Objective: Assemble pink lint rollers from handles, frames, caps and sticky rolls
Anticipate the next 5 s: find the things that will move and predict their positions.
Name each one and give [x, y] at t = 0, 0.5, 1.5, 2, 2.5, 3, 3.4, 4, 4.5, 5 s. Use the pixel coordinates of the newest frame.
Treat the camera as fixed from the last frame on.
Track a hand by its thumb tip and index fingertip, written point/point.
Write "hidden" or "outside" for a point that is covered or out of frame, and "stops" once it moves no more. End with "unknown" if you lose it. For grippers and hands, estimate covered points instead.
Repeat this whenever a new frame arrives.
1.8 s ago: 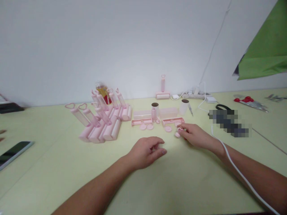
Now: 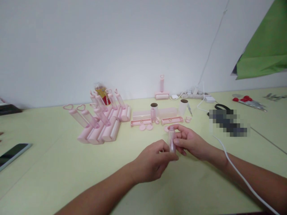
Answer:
translucent pink handle tube: [172, 141] [173, 139] [191, 118] stops
left hand: [166, 161]/[177, 160] [167, 161]/[177, 153] [167, 163]/[173, 160] [167, 163]/[172, 159] [167, 163]/[172, 159] [167, 163]/[172, 159] [167, 162]/[172, 159] [154, 141]/[154, 137] [157, 140]/[152, 128] [156, 140]/[150, 129]
right hand: [173, 142]/[169, 132] [173, 144]/[174, 140] [190, 119]/[194, 117] [190, 118]/[194, 115] [190, 117]/[194, 110] [190, 115]/[196, 108] [191, 115]/[196, 108] [170, 142]/[166, 130] [167, 145]/[164, 129] [167, 145]/[164, 129]

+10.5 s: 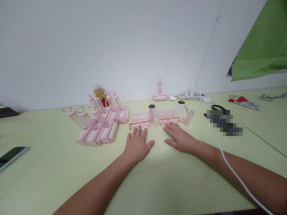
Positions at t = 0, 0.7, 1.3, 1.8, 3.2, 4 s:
translucent pink handle tube: [189, 118] [189, 118] [189, 118] [189, 118] [188, 120] [172, 164]
left hand: [153, 141]/[147, 129] [153, 141]/[147, 129] [153, 142]/[148, 130] [154, 144]/[151, 130] [154, 144]/[152, 131] [170, 166]/[178, 157]
right hand: [166, 141]/[163, 129] [169, 135]/[164, 128] [190, 115]/[193, 106] [189, 115]/[193, 109] [192, 111]/[193, 112] unknown

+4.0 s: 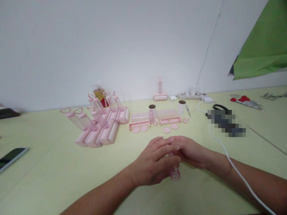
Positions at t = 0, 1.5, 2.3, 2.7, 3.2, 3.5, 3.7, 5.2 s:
pink heart-loop handle cap: [186, 120] [169, 142] stops
translucent pink handle tube: [174, 166] [158, 147] [161, 148] [161, 149] stops
left hand: [172, 169]/[180, 159] [163, 151]/[162, 143] [163, 153]/[165, 141] [164, 155]/[166, 144] [165, 155]/[167, 142] stops

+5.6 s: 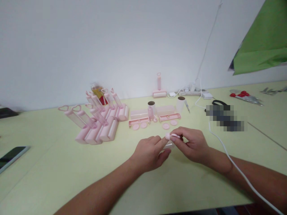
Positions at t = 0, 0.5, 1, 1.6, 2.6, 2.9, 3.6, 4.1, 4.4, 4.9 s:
right hand: [173, 139]/[172, 139] [172, 141]/[171, 140] [171, 142]/[170, 141] [176, 141]/[174, 139] [173, 146]/[168, 144] [174, 140]/[172, 139] [173, 140]/[171, 137] [172, 140]/[170, 138] [172, 140]/[170, 138] [171, 141]/[168, 140]

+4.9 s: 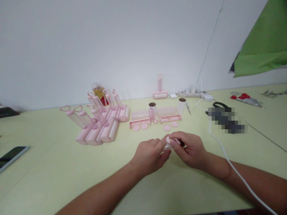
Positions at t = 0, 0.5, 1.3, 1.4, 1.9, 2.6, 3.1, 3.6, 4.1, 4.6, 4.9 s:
pink heart-loop handle cap: [171, 140] [171, 141] [179, 141] [181, 143] [171, 142] hidden hidden hidden [176, 143] [172, 141] [171, 141]
left hand: [168, 152]/[169, 138] [167, 152]/[168, 139] [167, 151]/[166, 136] [167, 151]/[166, 138] [168, 153]/[165, 147] [169, 157]/[165, 153] [169, 156]/[165, 153] [169, 157]/[165, 152] [168, 153]/[165, 147] [166, 150]/[166, 142] [165, 150]/[165, 143]
right hand: [173, 143]/[169, 141] [172, 144]/[168, 143] [182, 143]/[183, 141] [184, 142]/[184, 142] [171, 145]/[170, 146] [173, 146]/[175, 150] [172, 148]/[173, 150] [174, 146]/[176, 150] [174, 133]/[173, 135] [170, 134]/[172, 136] [169, 138]/[176, 152]

